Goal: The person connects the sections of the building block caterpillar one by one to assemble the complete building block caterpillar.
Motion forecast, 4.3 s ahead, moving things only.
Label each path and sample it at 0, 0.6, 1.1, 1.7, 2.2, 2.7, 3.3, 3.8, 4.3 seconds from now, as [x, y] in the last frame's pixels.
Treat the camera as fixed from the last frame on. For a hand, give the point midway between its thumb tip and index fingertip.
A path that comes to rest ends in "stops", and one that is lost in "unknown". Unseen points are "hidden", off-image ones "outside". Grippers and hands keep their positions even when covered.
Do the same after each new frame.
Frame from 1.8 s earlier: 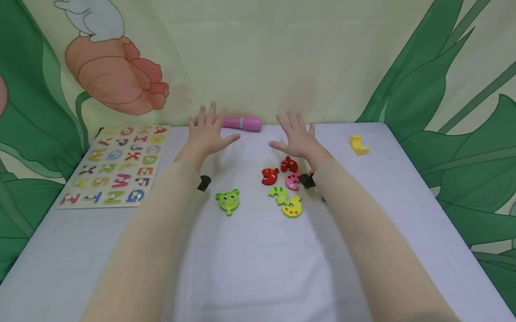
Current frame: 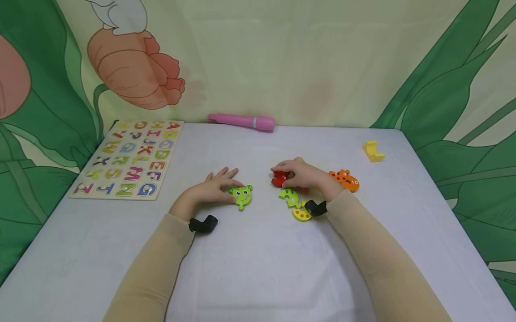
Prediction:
red number 2 block: [280, 179] [279, 186] [253, 203] [246, 203] stops
right hand: [279, 178] [277, 187] [253, 202] [247, 204] [247, 206] [247, 207] [272, 183] [341, 169] [339, 174]

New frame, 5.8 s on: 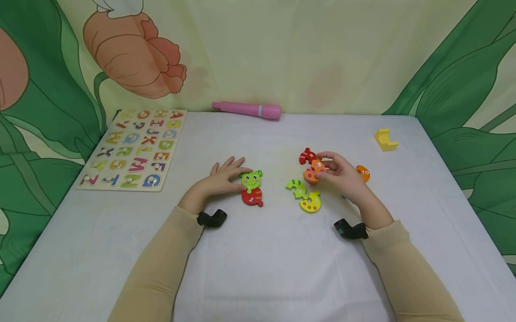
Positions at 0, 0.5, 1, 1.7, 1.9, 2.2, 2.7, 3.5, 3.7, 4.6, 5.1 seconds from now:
orange block with red dots: [315, 171] [281, 191] [265, 204] stops
pink dotted block: [334, 174] [334, 174] [334, 174] [334, 174] [334, 174] [334, 174] [334, 174] [334, 174] [334, 174] [328, 175] [313, 180]
right hand: [320, 164] [283, 188] [267, 202] [267, 206] [268, 204] [298, 178] [322, 177] [337, 172] [335, 174] [326, 176] [313, 178]

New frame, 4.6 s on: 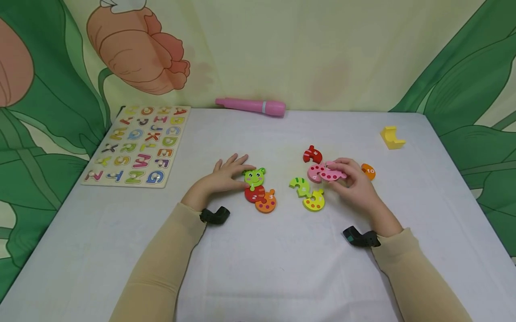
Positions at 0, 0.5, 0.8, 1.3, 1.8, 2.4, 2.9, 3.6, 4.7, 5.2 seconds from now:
pink dotted block: [332, 174] [317, 179] [306, 182] [280, 185] [276, 190] stops
green striped block: [300, 185] [300, 185] [300, 185] [300, 185] [300, 185] [300, 185] [300, 185] [301, 183] [298, 173] [287, 179]
right hand: [331, 175] [317, 176] [311, 179] [284, 184] [281, 188] [280, 192] [298, 177] [308, 182] [298, 175] [287, 180]

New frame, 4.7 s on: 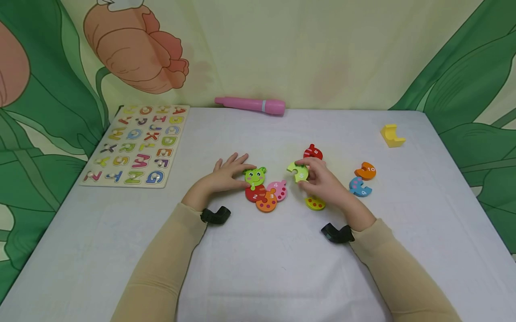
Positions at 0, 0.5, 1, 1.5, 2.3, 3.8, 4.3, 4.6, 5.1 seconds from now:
green striped block: [298, 173] [288, 178] stops
right hand: [299, 174] [287, 180] [287, 184] [296, 177] [371, 170] [359, 181] stops

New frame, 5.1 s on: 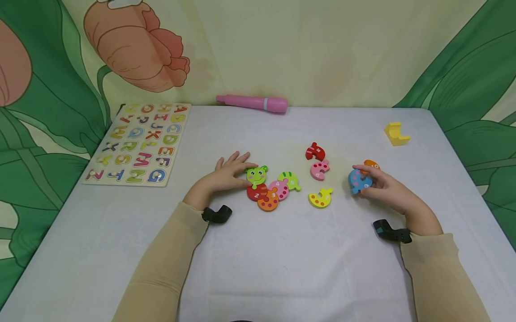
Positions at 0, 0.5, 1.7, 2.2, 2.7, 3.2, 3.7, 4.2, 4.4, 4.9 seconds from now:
blue caterpillar block: [360, 181] [363, 180] [302, 184] [301, 188] stops
right hand: [359, 180] [363, 172] [305, 183] [303, 187] [303, 190] [317, 177] [333, 190] [332, 191] stops

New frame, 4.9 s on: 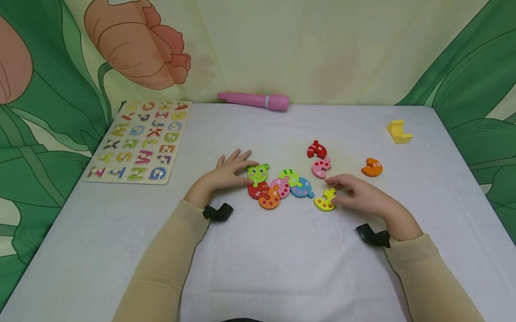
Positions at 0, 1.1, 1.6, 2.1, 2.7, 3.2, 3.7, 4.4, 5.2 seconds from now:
yellow dotted block: [326, 201] [328, 197] [321, 193] [313, 197] stops
right hand: [332, 193] [330, 198] [324, 191] [317, 197] [318, 196] [328, 154] [317, 148] [316, 150] [324, 145]

